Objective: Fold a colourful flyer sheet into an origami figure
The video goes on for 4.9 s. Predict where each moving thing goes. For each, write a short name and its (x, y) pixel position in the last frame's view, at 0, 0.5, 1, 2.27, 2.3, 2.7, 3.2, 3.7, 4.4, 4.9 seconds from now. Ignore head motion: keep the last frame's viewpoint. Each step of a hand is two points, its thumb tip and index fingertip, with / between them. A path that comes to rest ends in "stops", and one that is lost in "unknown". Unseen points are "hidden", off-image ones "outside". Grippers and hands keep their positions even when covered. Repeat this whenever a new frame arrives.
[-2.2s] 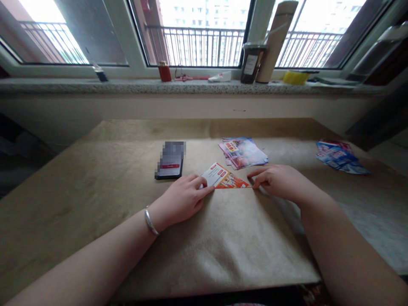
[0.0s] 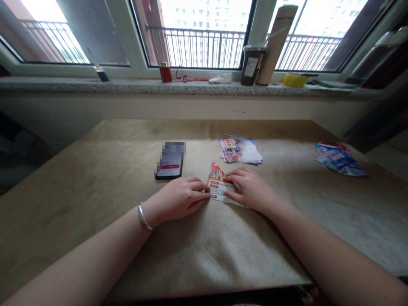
colourful flyer sheet: (219, 185) (219, 185) (219, 182) (223, 179) (223, 179) (222, 181) (219, 185) (219, 184) (219, 187) (222, 194)
left hand: (205, 200)/(213, 198) (206, 200)/(217, 192) (204, 199)/(217, 194) (203, 200)/(212, 192) (204, 201)/(213, 191) (205, 201)/(212, 191) (206, 199)/(214, 182) (207, 195)/(212, 183) (206, 208)/(217, 193) (206, 212)/(218, 200)
right hand: (225, 193)/(223, 183) (224, 201)/(223, 182) (228, 191)/(224, 175) (239, 174)/(239, 159) (239, 175)/(240, 159) (237, 183)/(228, 175) (232, 200)/(220, 187) (232, 206)/(223, 197) (237, 186)/(237, 192) (235, 185)/(237, 191)

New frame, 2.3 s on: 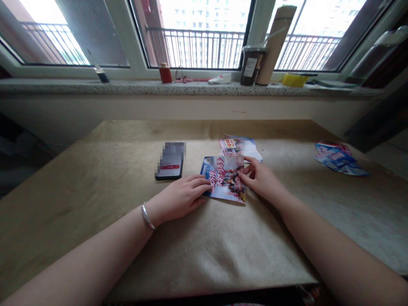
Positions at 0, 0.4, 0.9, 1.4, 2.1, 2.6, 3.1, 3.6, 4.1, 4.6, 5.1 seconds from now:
colourful flyer sheet: (224, 178) (223, 181) (220, 184) (220, 183) (220, 186) (223, 193) (222, 198) (221, 198) stops
left hand: (205, 200)/(214, 190) (206, 199)/(213, 190) (208, 198)/(215, 181) (209, 195)/(213, 182) (207, 207)/(218, 192) (208, 211)/(220, 198) (210, 205)/(222, 188) (213, 211)/(223, 193) (209, 197)/(217, 191) (204, 192)/(213, 187) (206, 192)/(212, 186)
right hand: (240, 175)/(240, 158) (238, 182)/(229, 175) (233, 199)/(221, 186) (233, 205)/(224, 196) (237, 185)/(238, 191) (236, 184)/(238, 190) (230, 181)/(229, 182) (233, 187)/(227, 189) (230, 192)/(223, 187) (227, 190)/(218, 182) (225, 189)/(217, 179)

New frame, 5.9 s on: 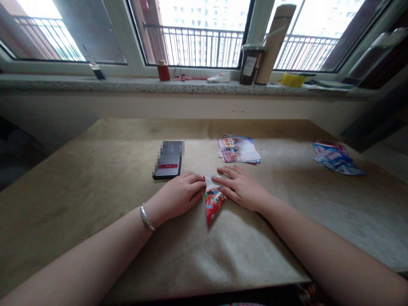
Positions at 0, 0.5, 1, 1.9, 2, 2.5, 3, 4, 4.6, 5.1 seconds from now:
left hand: (203, 192)/(208, 189) (208, 197)/(212, 185) (208, 198)/(211, 185) (207, 198)/(211, 186) (208, 198)/(211, 185) (209, 199)/(217, 190) (212, 200)/(222, 196) (210, 200)/(221, 200) (216, 220)/(223, 198) (216, 218)/(223, 198)
right hand: (220, 189)/(212, 179) (218, 190)/(212, 185) (219, 193)/(217, 193) (221, 195)/(222, 194) (221, 195)/(222, 194) (222, 195)/(223, 191) (223, 194)/(225, 187) stops

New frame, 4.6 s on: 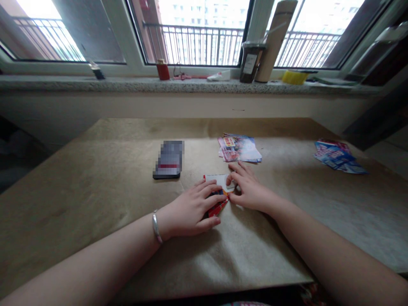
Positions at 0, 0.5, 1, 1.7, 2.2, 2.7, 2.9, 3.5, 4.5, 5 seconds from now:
left hand: (221, 222)/(227, 199) (220, 220)/(227, 199) (220, 213)/(227, 196) unknown
right hand: (230, 195)/(228, 186) (230, 194)/(228, 188) (227, 193)/(220, 183) (230, 193)/(224, 179) (235, 190)/(230, 178) (232, 193)/(231, 179) (235, 191)/(232, 192) (238, 194)/(234, 196) (236, 191)/(230, 191) (232, 193)/(223, 191)

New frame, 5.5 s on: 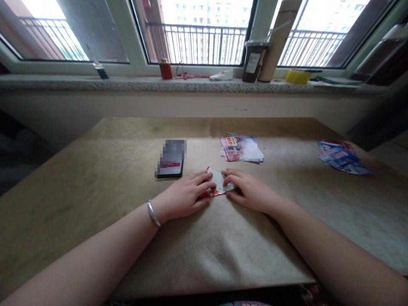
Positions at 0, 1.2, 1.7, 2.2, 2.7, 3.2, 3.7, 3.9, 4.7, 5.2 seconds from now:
left hand: (210, 201)/(216, 187) (205, 195)/(216, 186) (205, 196)/(217, 187) (207, 192)/(215, 188) (203, 200)/(218, 193) (204, 203)/(218, 194) stops
right hand: (229, 193)/(225, 189) (227, 194)/(220, 185) (226, 193)/(219, 192) (225, 193)/(219, 192) (226, 193)/(220, 192) (226, 193)/(219, 194) (226, 194)/(219, 196) (226, 195)/(219, 197) (228, 192)/(224, 197) (234, 192)/(229, 197)

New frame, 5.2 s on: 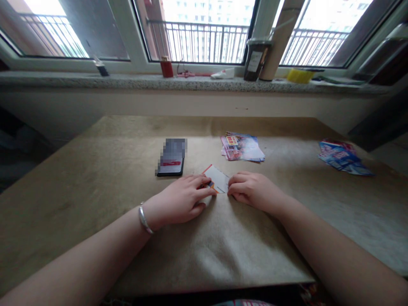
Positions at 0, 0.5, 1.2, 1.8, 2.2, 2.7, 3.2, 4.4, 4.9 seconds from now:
left hand: (204, 204)/(217, 194) (205, 204)/(217, 194) (205, 204)/(219, 194) (204, 204)/(218, 195) (204, 203)/(219, 194) (203, 199)/(219, 192) (207, 197)/(220, 190) (205, 190)/(207, 190) (203, 191)/(209, 192)
right hand: (234, 192)/(230, 198) (239, 192)/(235, 198) (249, 193)/(243, 197) (257, 192)/(252, 197) (261, 193)/(255, 198) (236, 193)/(229, 193) (228, 189)/(222, 192) stops

